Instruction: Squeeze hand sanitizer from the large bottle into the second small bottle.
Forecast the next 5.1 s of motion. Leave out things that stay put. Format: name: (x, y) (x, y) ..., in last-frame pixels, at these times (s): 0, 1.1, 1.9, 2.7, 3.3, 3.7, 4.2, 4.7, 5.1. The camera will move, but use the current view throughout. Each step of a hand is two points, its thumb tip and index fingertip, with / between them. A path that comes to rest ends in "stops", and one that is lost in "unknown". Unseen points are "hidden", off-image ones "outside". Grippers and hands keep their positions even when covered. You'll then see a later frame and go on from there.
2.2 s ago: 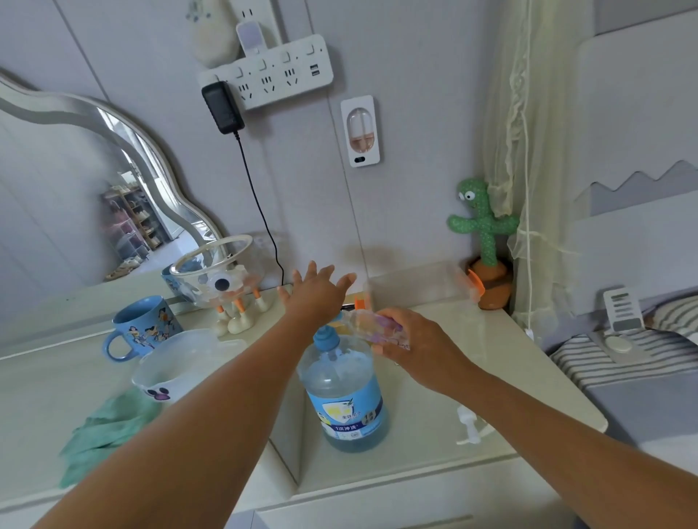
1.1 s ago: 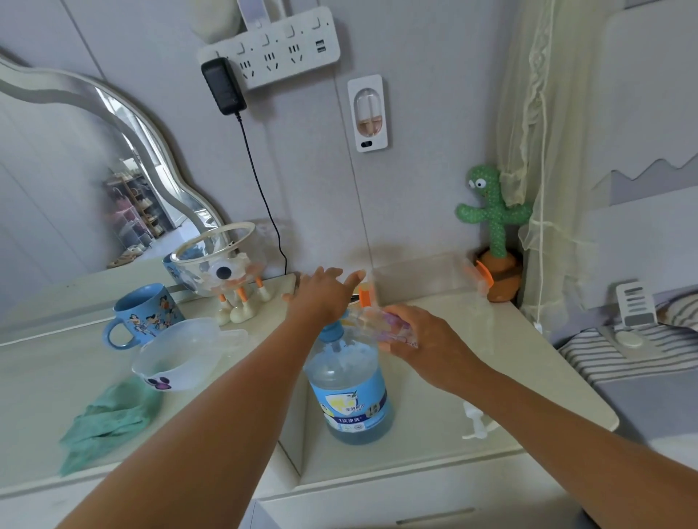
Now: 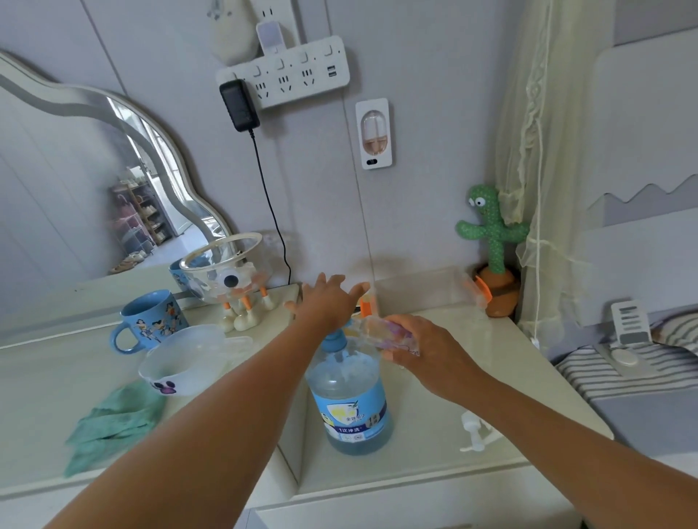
left hand: (363, 284)/(345, 277) (362, 277)/(336, 274) (363, 278)/(341, 281) (365, 282)/(342, 290) (364, 274)/(339, 284) (362, 280)/(339, 291) (363, 278)/(341, 268) (361, 274)/(333, 269) (362, 277)/(344, 278)

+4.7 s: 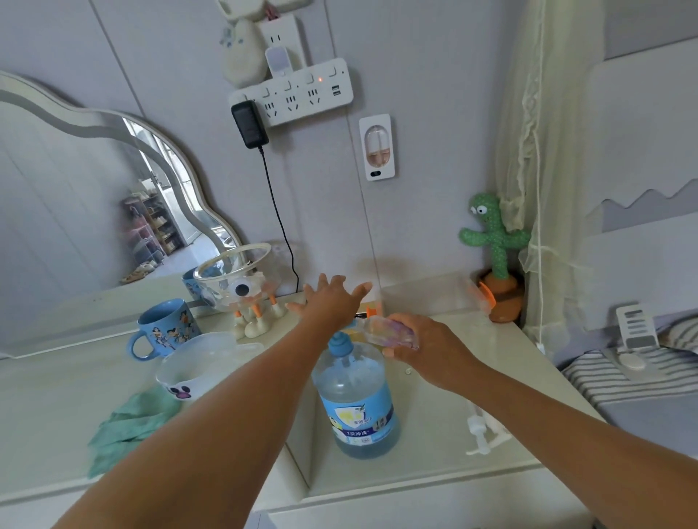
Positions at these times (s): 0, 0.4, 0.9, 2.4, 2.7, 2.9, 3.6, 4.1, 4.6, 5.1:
left hand: (366, 282)/(340, 278) (368, 285)/(351, 286) (367, 283)/(343, 285) (364, 286)/(342, 303) (366, 287)/(343, 296) (367, 282)/(337, 277) (369, 291)/(348, 286) (366, 286)/(353, 275) (367, 283)/(340, 266) (368, 286)/(353, 273)

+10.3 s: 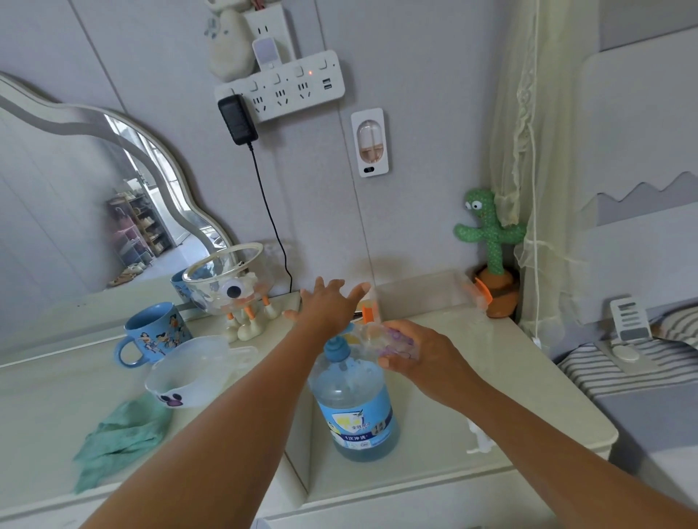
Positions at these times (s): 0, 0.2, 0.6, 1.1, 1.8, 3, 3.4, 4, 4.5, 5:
left hand: (365, 286)/(343, 281) (368, 285)/(346, 283) (373, 294)/(352, 287) (370, 284)/(346, 299) (368, 284)/(337, 265) (361, 282)/(343, 284) (365, 286)/(343, 287) (363, 283)/(346, 275) (363, 283)/(341, 274) (365, 288)/(345, 283)
right hand: (377, 356)/(376, 322) (375, 356)/(376, 322) (376, 355)/(375, 325) (375, 348)/(372, 320) (377, 349)/(376, 319) (379, 339)/(375, 308) (379, 344)/(376, 313) (378, 342)/(375, 312) (376, 343)/(374, 312) (378, 348)/(374, 319)

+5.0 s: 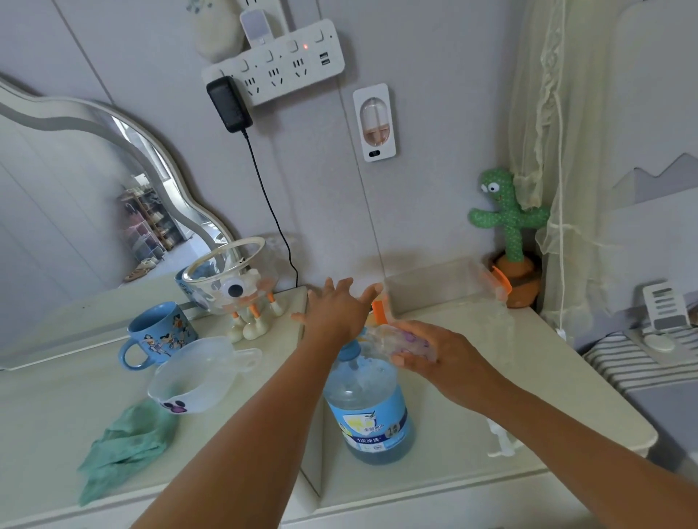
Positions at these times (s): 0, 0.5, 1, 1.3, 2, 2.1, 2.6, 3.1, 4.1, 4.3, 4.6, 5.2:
left hand: (373, 283)/(352, 278) (373, 279)/(343, 265) (377, 284)/(348, 274) (373, 280)/(346, 267) (379, 288)/(355, 276) (375, 283)/(346, 274) (374, 278)/(348, 274) (372, 283)/(347, 280) (372, 281)/(347, 275) (372, 281)/(347, 276) (371, 283)/(353, 280) (371, 284)/(349, 276)

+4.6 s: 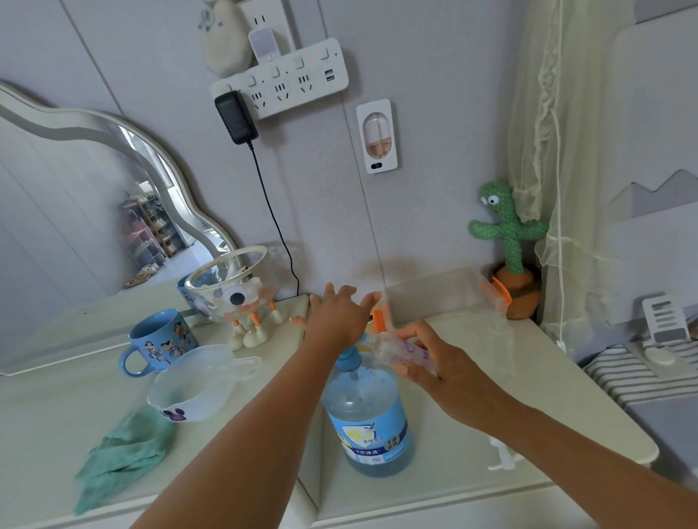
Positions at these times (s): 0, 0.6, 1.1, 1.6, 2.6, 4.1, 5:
left hand: (373, 293)/(354, 290) (372, 294)/(350, 285) (377, 295)/(353, 289) (371, 292)/(347, 289) (374, 292)/(351, 291) (379, 295)/(356, 272) (377, 291)/(346, 269)
right hand: (392, 358)/(394, 338) (390, 356)/(389, 327) (393, 361)/(391, 339) (390, 356)/(388, 334) (391, 355)/(392, 320) (391, 359)/(391, 331) (389, 361)/(396, 323)

